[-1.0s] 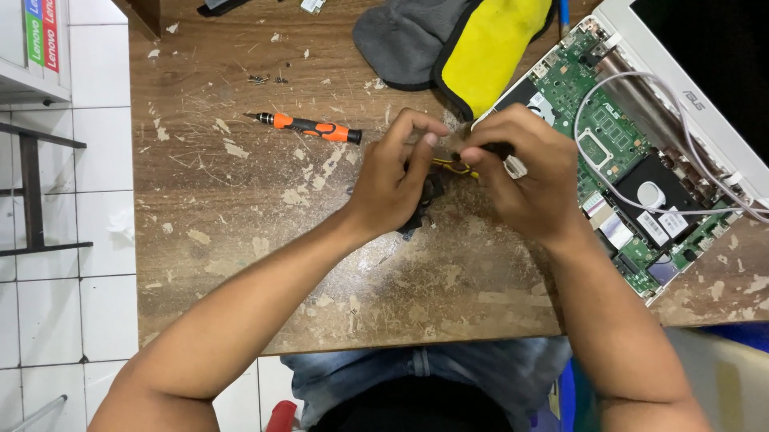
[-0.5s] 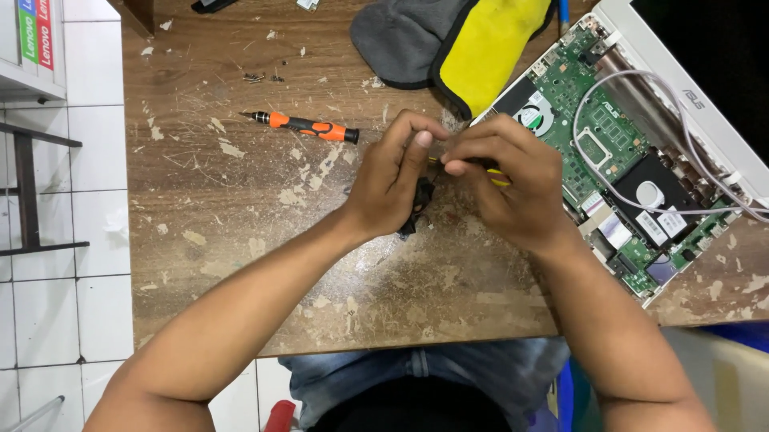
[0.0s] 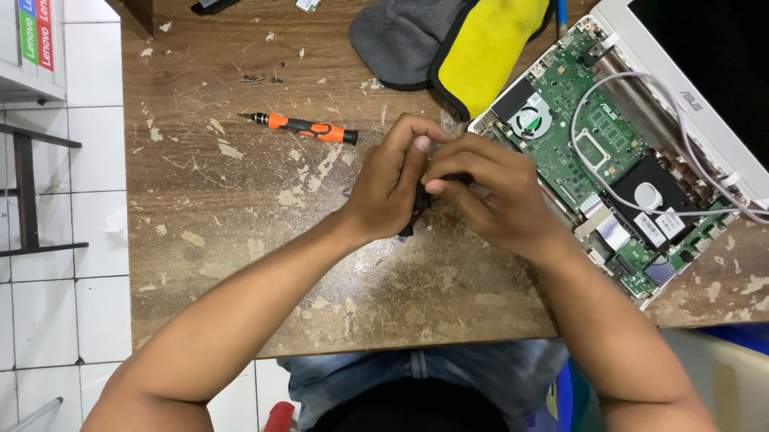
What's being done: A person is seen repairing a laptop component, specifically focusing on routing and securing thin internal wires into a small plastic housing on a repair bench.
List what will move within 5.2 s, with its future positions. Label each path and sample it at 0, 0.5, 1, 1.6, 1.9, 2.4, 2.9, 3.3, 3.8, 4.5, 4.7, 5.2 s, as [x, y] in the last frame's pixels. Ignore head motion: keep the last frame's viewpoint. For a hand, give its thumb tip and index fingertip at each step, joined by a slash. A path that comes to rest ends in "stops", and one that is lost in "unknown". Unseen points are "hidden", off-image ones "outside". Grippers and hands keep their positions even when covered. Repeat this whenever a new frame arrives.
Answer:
black plastic speaker housing: [417, 204] [417, 203] [419, 201] [419, 201] [419, 201] [421, 201] [420, 196] [419, 199] [418, 202] [419, 195] [417, 193] [410, 186]
thin yellow and black wire: [461, 176] [466, 175] [468, 174] [472, 171] [461, 177] [464, 173] [442, 165] [443, 168] [441, 167] [446, 164] [458, 167] [457, 166]
left hand: [421, 135]/[449, 134] [420, 134]/[448, 131] [420, 135]/[449, 132] [420, 139]/[447, 135] [423, 138]/[448, 130] [420, 136]/[443, 123] [419, 133]/[437, 118] [422, 131]/[439, 114] [424, 133]/[441, 118] [427, 135]/[434, 126] [423, 130]/[436, 131] [408, 140]/[420, 117]
right hand: [427, 176]/[422, 178] [429, 169]/[425, 175] [434, 173]/[432, 171] [441, 167]/[435, 169] [435, 181]/[427, 183] [437, 177]/[432, 182] [444, 169]/[443, 169] [441, 166]/[440, 169] [438, 181]/[431, 187] [445, 158]/[444, 157] stops

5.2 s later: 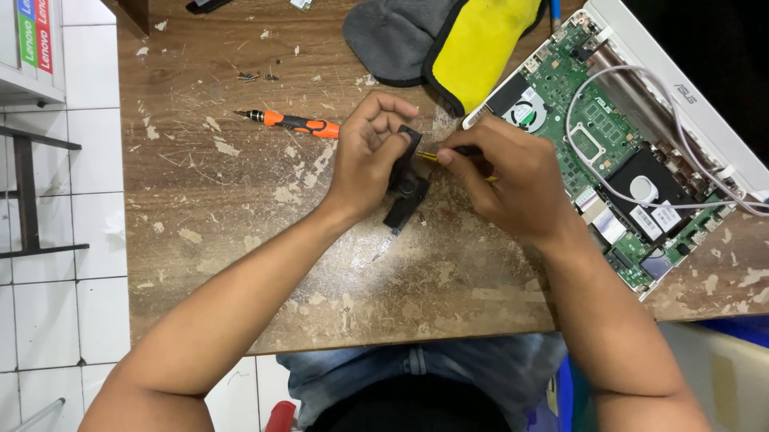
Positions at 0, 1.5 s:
thin yellow and black wire: [452, 161] [439, 150]
left hand: [403, 136]/[415, 113] [412, 162]/[400, 164]
right hand: [440, 149]/[444, 150] [449, 180]/[442, 178]

